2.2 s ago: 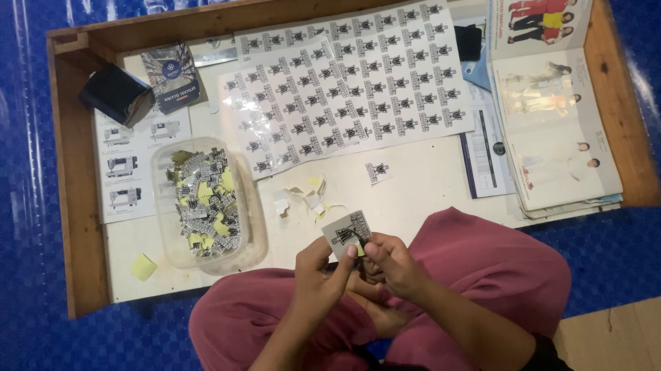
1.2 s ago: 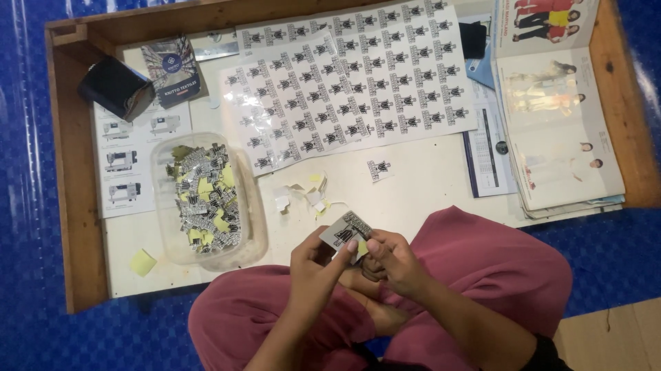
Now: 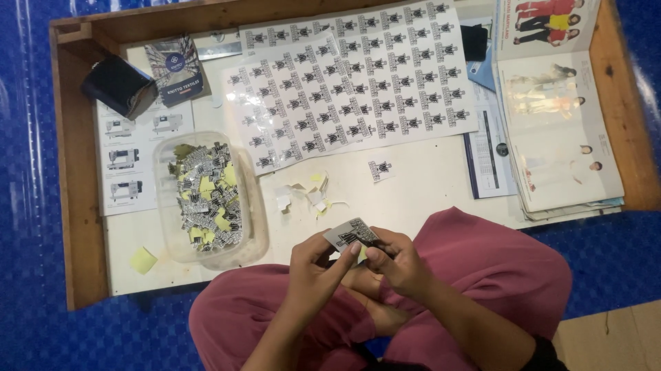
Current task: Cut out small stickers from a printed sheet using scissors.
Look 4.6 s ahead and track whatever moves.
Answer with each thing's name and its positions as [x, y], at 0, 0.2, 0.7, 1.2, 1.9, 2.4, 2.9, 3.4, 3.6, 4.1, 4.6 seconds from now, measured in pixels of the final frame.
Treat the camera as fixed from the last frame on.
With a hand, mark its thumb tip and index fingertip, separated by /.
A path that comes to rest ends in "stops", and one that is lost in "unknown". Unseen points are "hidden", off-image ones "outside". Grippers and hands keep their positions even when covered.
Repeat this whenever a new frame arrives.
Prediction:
small printed sticker piece: [350, 235] [350, 235] [349, 234] [348, 232] [356, 214] [358, 218] [367, 217] [349, 214] [347, 216] [340, 212] [351, 217]
black thread snips: [378, 245] [375, 246] [372, 253] [366, 250] [368, 236] [391, 212] [390, 210] [395, 230] [361, 245] [359, 241] [364, 238]
left hand: [358, 246]/[354, 251] [357, 245]/[352, 253] [357, 245]/[344, 260] [350, 243]/[350, 244] [353, 236]/[351, 234] [350, 237]/[337, 246] [365, 234]/[360, 229] [337, 229]/[343, 237] [338, 230]/[342, 237] [333, 227]/[337, 235] [343, 229]/[345, 237]
right hand: [367, 252]/[362, 255] [370, 248]/[359, 254] [371, 244]/[359, 257] [364, 240]/[354, 250] [375, 233]/[374, 248] [376, 228]/[374, 218] [367, 220]/[375, 226] [406, 227]/[390, 248] [366, 237]/[365, 264] [366, 234]/[365, 262] [367, 229]/[366, 257]

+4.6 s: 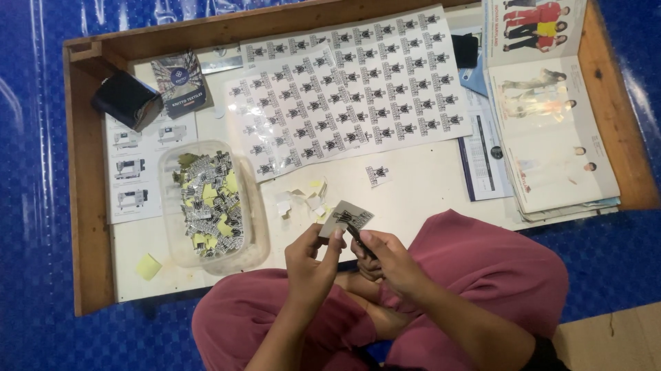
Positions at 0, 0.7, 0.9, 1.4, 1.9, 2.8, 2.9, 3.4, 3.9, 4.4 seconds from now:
small printed sticker piece: [347, 220] [351, 225] [350, 225] [354, 233] [356, 233] [356, 228] [357, 228] [356, 232] [360, 237] [360, 237]
left hand: [339, 230]/[342, 238] [343, 236]/[325, 261] [343, 237]/[328, 260] [343, 241]/[332, 259] [347, 242]/[338, 261] [346, 240]/[334, 261] [347, 241]/[334, 262] [346, 242]/[335, 262] [351, 247]/[344, 259] [350, 246]/[343, 261]
right hand: [363, 231]/[363, 258] [359, 234]/[364, 261] [361, 231]/[362, 260] [359, 246]/[363, 251] [363, 247]/[377, 261] [368, 236]/[374, 261] [366, 236]/[375, 260] [363, 242]/[376, 256] [364, 250]/[372, 254] [363, 251]/[371, 253]

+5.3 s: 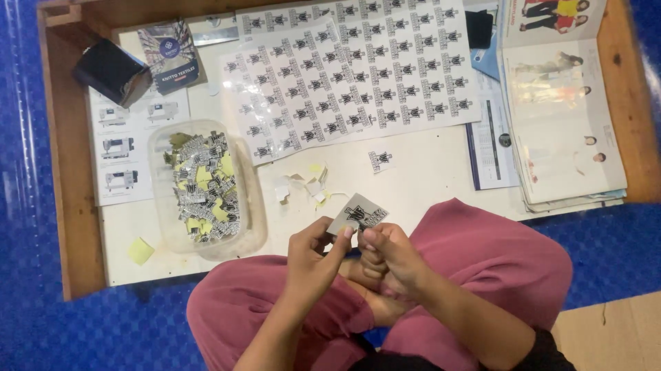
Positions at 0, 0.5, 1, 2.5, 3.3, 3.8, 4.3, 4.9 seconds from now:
small printed sticker piece: [357, 214] [358, 223] [361, 226] [359, 221] [358, 220] [359, 219] [359, 221] [336, 208]
left hand: [351, 227]/[340, 249] [349, 233]/[340, 250] [351, 236]/[345, 248] [350, 234]/[333, 252] [347, 236]/[344, 242] [347, 235]/[345, 240] [347, 236]/[344, 241] [323, 222]/[325, 226]

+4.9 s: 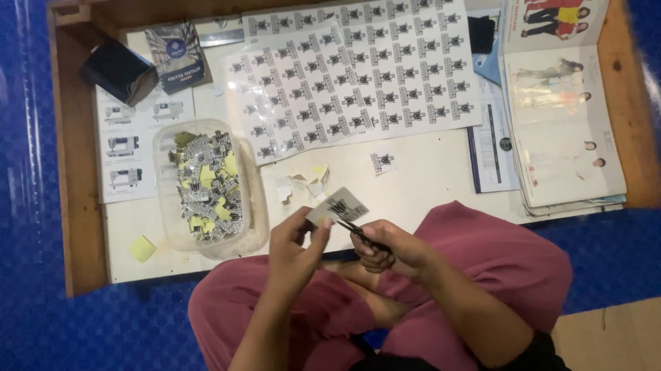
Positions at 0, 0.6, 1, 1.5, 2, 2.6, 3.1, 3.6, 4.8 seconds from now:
small printed sticker piece: [338, 208] [344, 208] [353, 216] [352, 219] [354, 223] [351, 223] [352, 225] [350, 212] [352, 215]
black thread snips: [364, 236] [357, 220] [363, 224] [360, 222] [356, 227] [358, 227] [360, 230] [360, 233] [350, 221]
left hand: [325, 221]/[327, 225] [336, 221]/[325, 238] [342, 229]/[339, 236] [348, 232]/[343, 239] [346, 234]/[340, 241] [348, 235]/[343, 241] [345, 235]/[341, 241] [339, 221]/[332, 237] [343, 223]/[336, 239]
right hand: [361, 227]/[372, 254] [368, 224]/[370, 249] [364, 222]/[369, 248] [350, 222]/[374, 240] [357, 230]/[368, 237] [356, 226]/[377, 240] [360, 227]/[360, 246] [356, 215]/[351, 255] [356, 217]/[356, 241]

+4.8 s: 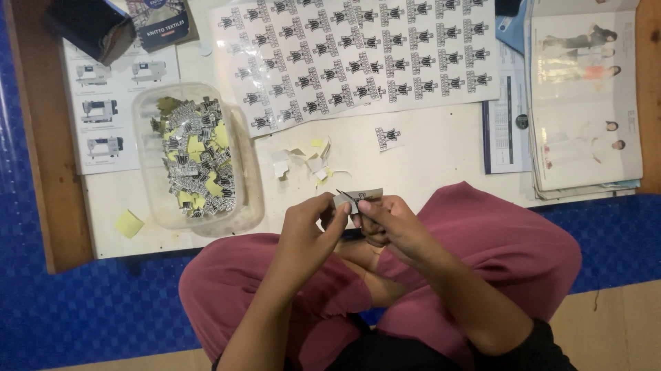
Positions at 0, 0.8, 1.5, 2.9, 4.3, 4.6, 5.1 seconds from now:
small printed sticker piece: [356, 199] [357, 201] [362, 198] [354, 184] [379, 203] [368, 204] [361, 193]
black thread snips: [353, 204] [354, 204] [355, 203] [418, 201] [413, 197] [405, 211] [383, 210]
left hand: [346, 207]/[338, 225] [347, 210]/[336, 228] [350, 206]/[344, 206] [330, 198]/[330, 200] [362, 221]/[360, 224] [349, 215]/[348, 214] [344, 209]/[343, 209]
right hand: [360, 201]/[359, 225] [358, 205]/[374, 227] [360, 202]/[366, 226] [402, 218]/[405, 218] [386, 202]/[391, 197] [398, 215]/[393, 224] [374, 211]/[380, 232]

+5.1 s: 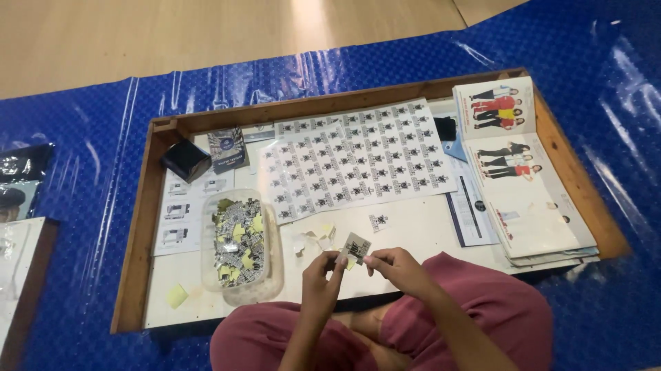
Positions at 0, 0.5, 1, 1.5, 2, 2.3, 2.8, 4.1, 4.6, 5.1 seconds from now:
small printed sticker piece: [355, 247] [363, 253] [364, 251] [364, 252] [359, 250] [357, 248] [355, 262] [362, 262] [354, 241] [360, 232]
black thread snips: [372, 258] [368, 262] [360, 259] [362, 262] [357, 258] [353, 257] [355, 256] [401, 231] [397, 232] [382, 217]
left hand: [344, 258]/[344, 261] [353, 264]/[352, 271] [359, 262]/[360, 271] [359, 264]/[358, 271] [356, 263]/[353, 265] [353, 262]/[350, 263] [351, 259]/[350, 259] [363, 267]/[354, 255] [358, 245]/[350, 238] [357, 236]/[356, 230]
right hand: [365, 258]/[372, 277] [364, 259]/[369, 278] [360, 258]/[377, 275] [364, 259]/[382, 270] [360, 254]/[380, 267] [356, 252]/[368, 269] [358, 254]/[355, 269] [404, 223]/[394, 234] [401, 224]/[387, 236] [367, 225]/[370, 225]

